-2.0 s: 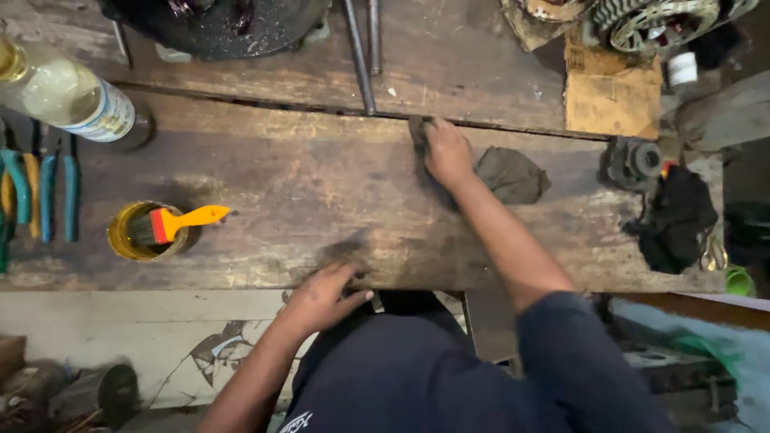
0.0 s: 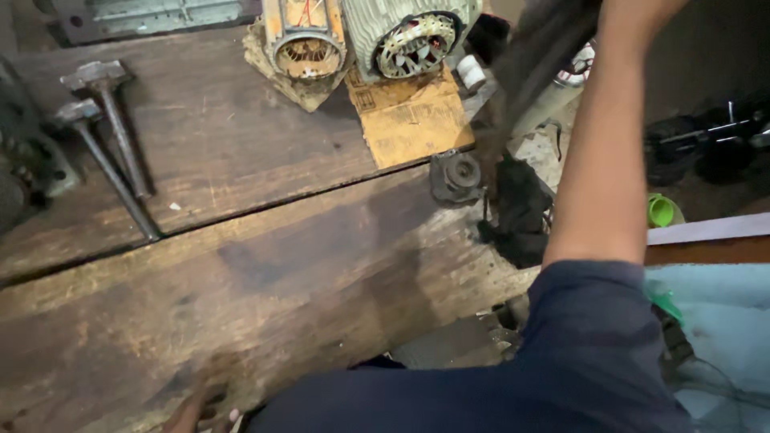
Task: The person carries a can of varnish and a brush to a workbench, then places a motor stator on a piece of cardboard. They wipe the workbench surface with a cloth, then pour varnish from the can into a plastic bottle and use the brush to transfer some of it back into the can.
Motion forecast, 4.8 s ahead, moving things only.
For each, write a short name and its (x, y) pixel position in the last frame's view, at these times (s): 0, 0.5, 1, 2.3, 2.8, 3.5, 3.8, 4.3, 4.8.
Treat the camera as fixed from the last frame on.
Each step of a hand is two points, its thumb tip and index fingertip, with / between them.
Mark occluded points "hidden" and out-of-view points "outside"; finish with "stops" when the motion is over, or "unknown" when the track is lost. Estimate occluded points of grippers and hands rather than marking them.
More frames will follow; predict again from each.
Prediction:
left hand: (231, 402)/(217, 376) (227, 378)/(209, 362) (196, 412)/(173, 403) outside outside outside outside outside outside

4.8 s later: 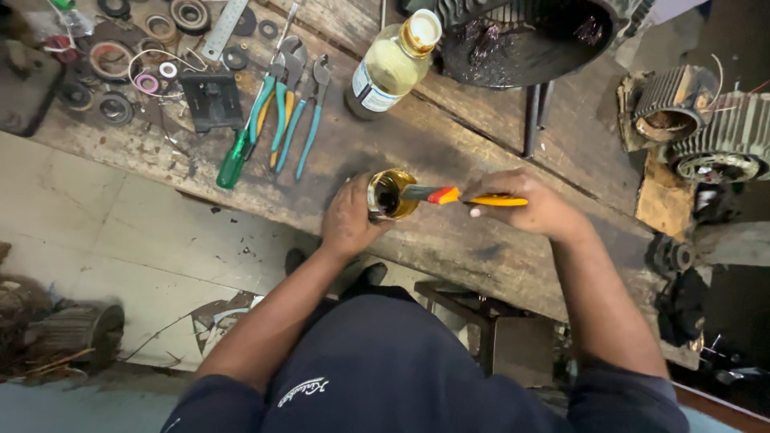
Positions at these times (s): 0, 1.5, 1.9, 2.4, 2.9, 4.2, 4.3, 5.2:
paintbrush with orange handle: (462, 197) (495, 186) (441, 172) (508, 167) (454, 207) (435, 200) (440, 198) (455, 224)
left hand: (392, 221)/(368, 172) (395, 221)/(369, 166) (393, 220)/(373, 168) (393, 220)/(373, 169) (382, 238)/(360, 170) (363, 228)/(349, 175) (360, 228)/(349, 175) (342, 172)/(339, 129)
right hand: (473, 214)/(468, 199) (505, 195)/(502, 176) (453, 166)/(455, 167) (511, 170)/(511, 164) (435, 249)/(456, 215) (437, 221)/(445, 222) (442, 218)/(452, 223) (453, 247)/(470, 242)

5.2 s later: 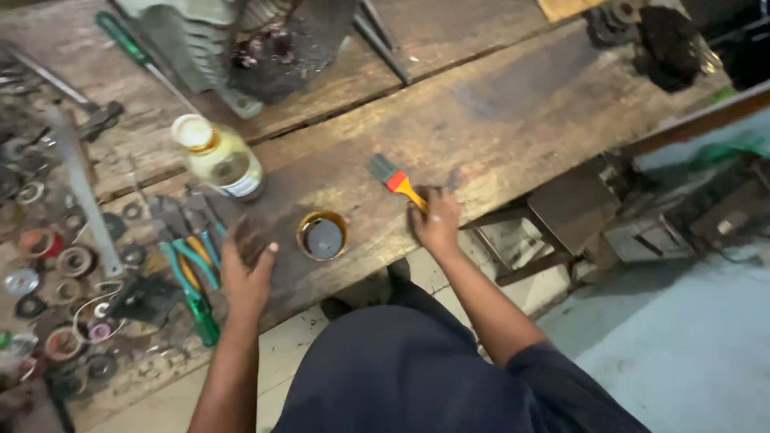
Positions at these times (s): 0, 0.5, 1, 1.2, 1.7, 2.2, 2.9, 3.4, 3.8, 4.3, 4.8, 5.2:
open amber varnish can: (322, 236) (322, 236) (322, 236) (322, 236) (322, 236) (322, 236) (302, 263) (135, 224) (132, 205) (133, 192) (137, 185) (134, 183)
clear plastic bottle with label: (221, 161) (218, 141) (227, 179) (220, 183) (229, 181) (224, 193) stops
white bottle cap: (191, 131) (193, 116) (174, 178) (165, 183) (336, 150) (361, 197) stops
left hand: (273, 247)/(241, 220) (259, 150)/(178, 117) (267, 187)/(196, 155) (266, 192)/(191, 160) (275, 192)/(198, 169) (300, 260)/(244, 241) (328, 278)/(267, 252) (194, 255)/(73, 220) (181, 251)/(71, 207) (173, 253)/(76, 192) (171, 256)/(73, 188) (168, 255)/(74, 185)
right hand: (415, 205)/(424, 189) (293, 151)/(274, 128) (238, 184)/(214, 168) (230, 182)/(206, 170) (357, 137)/(355, 136) (399, 202)/(398, 191) (418, 165)/(420, 159) (404, 132)/(405, 126) (408, 136)/(410, 130) stops

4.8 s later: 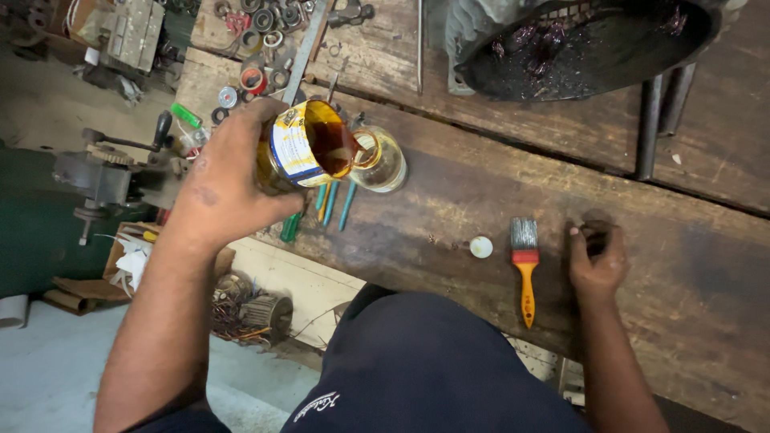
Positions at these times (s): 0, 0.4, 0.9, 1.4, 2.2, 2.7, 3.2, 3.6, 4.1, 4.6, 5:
paintbrush with orange handle: (526, 269) (526, 269) (526, 269) (526, 269) (526, 269) (526, 269) (556, 264) (547, 219) (373, 119) (402, 125) (397, 120)
open amber varnish can: (306, 146) (304, 146) (307, 145) (310, 141) (320, 139) (340, 141) (342, 141) (341, 138) (344, 128) (344, 124) (345, 122)
left hand: (296, 196)/(274, 105) (294, 195)/(275, 105) (293, 198)/(280, 102) (293, 195)/(280, 94) (301, 193)/(304, 89) (307, 190)/(320, 89) stops
right hand: (577, 228)/(591, 225) (576, 228)/(589, 227) (575, 228)/(589, 226) (575, 227)/(589, 225) (575, 225)/(591, 219) (556, 263)/(579, 254) (554, 303)/(548, 280) (539, 253)/(546, 234) (395, 119)/(380, 109) (427, 127)/(412, 117) (426, 127)/(414, 112)

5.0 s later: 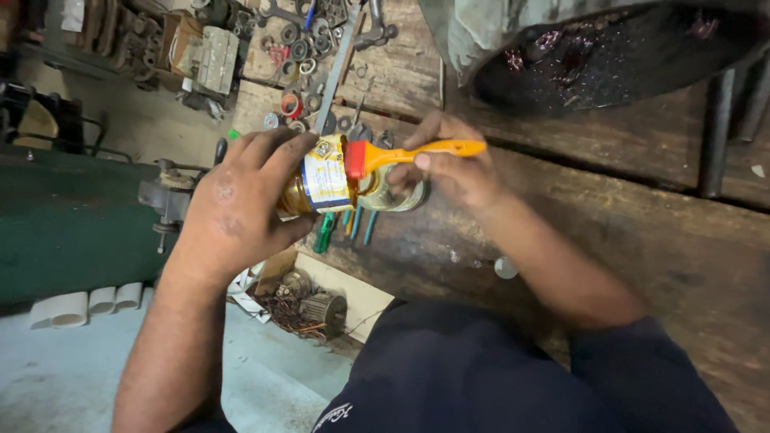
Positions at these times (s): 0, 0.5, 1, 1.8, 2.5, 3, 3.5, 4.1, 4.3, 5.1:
paintbrush with orange handle: (391, 156) (389, 172) (376, 171) (369, 164) (383, 158) (407, 161) (414, 167) (421, 159) (448, 149) (432, 146)
open amber varnish can: (318, 176) (316, 178) (320, 177) (320, 179) (318, 181) (318, 180) (312, 181) (300, 186) (277, 186) (390, 253)
left hand: (309, 223)/(312, 134) (308, 225)/(312, 135) (309, 225)/(312, 136) (308, 226)/(314, 138) (311, 224)/(312, 137) (307, 222)/(307, 133) (305, 221)/(305, 136) (304, 224)/(285, 142) (297, 225)/(251, 149) (413, 277)/(365, 233)
right hand: (424, 159)/(413, 144) (426, 188)/(413, 175) (399, 196)/(391, 180) (380, 169)/(369, 161) (400, 155)/(392, 152) (422, 159)/(415, 154) (427, 165)/(424, 161) (442, 153)/(436, 149) (490, 130)/(477, 129) (464, 142)/(456, 126)

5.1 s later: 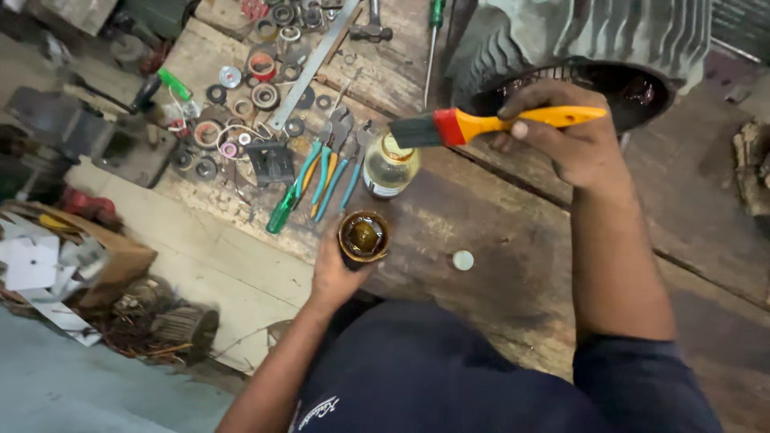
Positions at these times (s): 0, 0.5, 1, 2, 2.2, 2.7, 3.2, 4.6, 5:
paintbrush with orange handle: (487, 124) (477, 129) (445, 119) (458, 122) (485, 119) (505, 156) (471, 144) (447, 124) (482, 131)
clear plastic bottle with label: (391, 165) (390, 162) (403, 163) (417, 174) stops
left hand: (379, 265)/(337, 214) (390, 197)/(350, 123) (406, 194)/(392, 125) (408, 201)/(401, 138) (405, 200)/(398, 135) (403, 200)/(400, 131) (403, 198)/(401, 132) (405, 200)/(404, 133) (406, 201)/(409, 134)
right hand: (519, 125)/(514, 111) (500, 132)/(497, 121) (457, 116)/(454, 111) (472, 116)/(474, 111) (504, 117)/(506, 114) (535, 179)/(529, 175) (491, 159)/(491, 157) (467, 131)/(457, 124) (508, 143)/(498, 135)

